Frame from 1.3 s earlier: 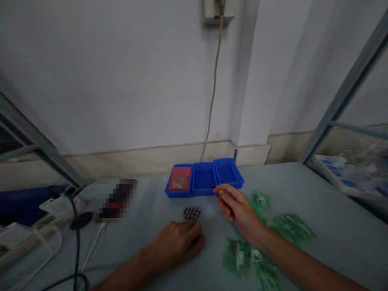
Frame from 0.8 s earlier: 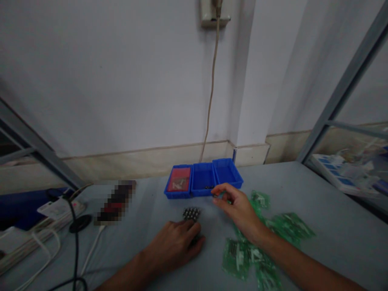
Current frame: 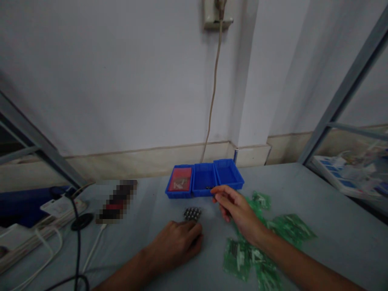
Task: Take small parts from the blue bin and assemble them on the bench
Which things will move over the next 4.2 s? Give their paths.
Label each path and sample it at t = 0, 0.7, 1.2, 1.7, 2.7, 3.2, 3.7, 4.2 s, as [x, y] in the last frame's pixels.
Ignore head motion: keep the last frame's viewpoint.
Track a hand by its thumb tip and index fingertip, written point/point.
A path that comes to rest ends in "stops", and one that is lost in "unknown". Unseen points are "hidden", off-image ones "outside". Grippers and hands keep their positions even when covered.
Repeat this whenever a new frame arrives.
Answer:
small dark metal part: [214, 196] [215, 197] [219, 197] [216, 195] [219, 198] [215, 196] [212, 203] [218, 200]
right hand: [216, 194]/[212, 193] [214, 200]/[214, 193] [219, 195]/[215, 195] [216, 199]/[213, 195] [220, 197]/[216, 196] [214, 199]/[211, 190] [211, 206]/[208, 202] [217, 198]/[212, 197]

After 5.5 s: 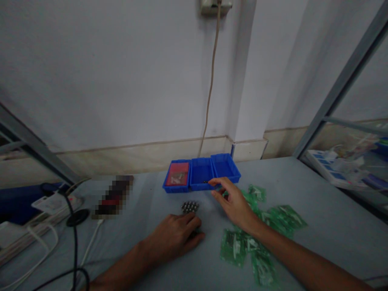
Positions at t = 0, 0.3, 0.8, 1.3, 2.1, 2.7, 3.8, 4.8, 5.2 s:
small dark metal part: hidden hidden hidden [201, 225] hidden hidden [210, 192] [215, 189] [213, 192]
left hand: [201, 234]/[198, 231] [196, 239]/[198, 234] [201, 235]/[196, 231] [202, 236]/[198, 229] [201, 236]/[198, 231] [200, 235]/[199, 229] [196, 229]/[194, 230] [194, 226]/[195, 231] [193, 226]/[194, 231]
right hand: [214, 191]/[210, 184] [213, 194]/[207, 181] [207, 207]/[208, 211] [206, 231]/[211, 230] [204, 232]/[207, 229] [205, 230]/[206, 226] [211, 194]/[212, 193] [217, 182]/[216, 190] [210, 192]/[214, 191]

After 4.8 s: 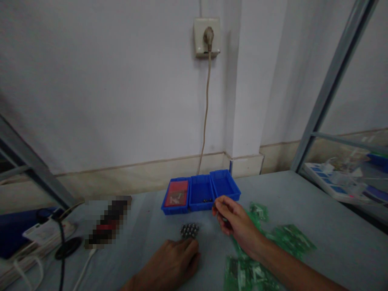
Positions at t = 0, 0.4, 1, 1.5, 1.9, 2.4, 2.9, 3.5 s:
small dark metal part: [215, 209] [213, 212] [217, 205] [215, 206] [214, 205] [214, 207] [215, 207] [220, 203]
right hand: [216, 201]/[216, 210] [210, 212]/[214, 211] [217, 202]/[215, 204] [216, 201]/[214, 206] [215, 202]/[213, 204] [211, 208]/[213, 208] [216, 201]/[216, 212] [220, 197]/[222, 210]

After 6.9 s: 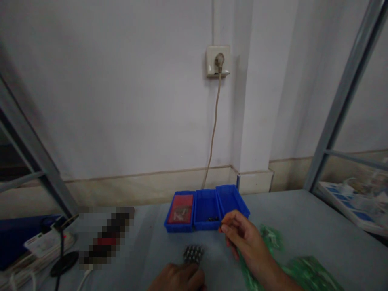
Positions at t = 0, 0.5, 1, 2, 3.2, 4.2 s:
small dark metal part: [221, 226] [219, 228] [228, 221] [223, 225] [221, 225] [223, 222]
right hand: [222, 225]/[223, 228] [219, 228]/[221, 228] [228, 215]/[231, 234] [225, 220]/[222, 223] [223, 224]/[222, 224] [225, 220]/[221, 219]

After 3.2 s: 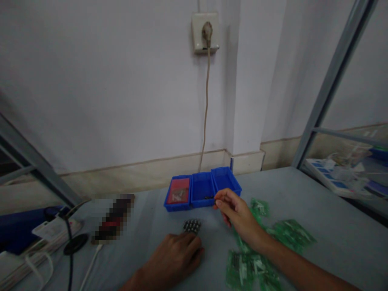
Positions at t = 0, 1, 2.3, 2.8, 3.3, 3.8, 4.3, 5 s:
right hand: [217, 200]/[216, 200] [218, 197]/[215, 196] [217, 200]/[215, 197] [218, 197]/[215, 198] [218, 200]/[214, 198] [214, 205]/[216, 203] [223, 195]/[219, 195] [220, 197]/[218, 201]

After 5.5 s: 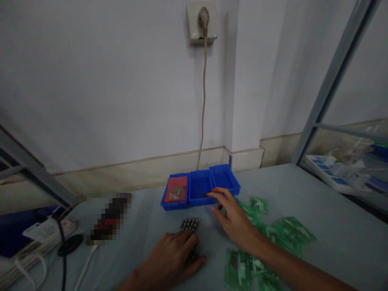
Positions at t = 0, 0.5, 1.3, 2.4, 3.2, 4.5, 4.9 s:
left hand: [200, 260]/[197, 251] [198, 252]/[196, 252] [200, 251]/[199, 251] [197, 248]/[194, 249] [192, 249]/[194, 251] stops
right hand: [214, 207]/[207, 196] [208, 231]/[209, 239] [207, 255]/[211, 249] [212, 206]/[213, 210] [210, 208]/[211, 206] [212, 202]/[213, 213] [213, 202]/[218, 216]

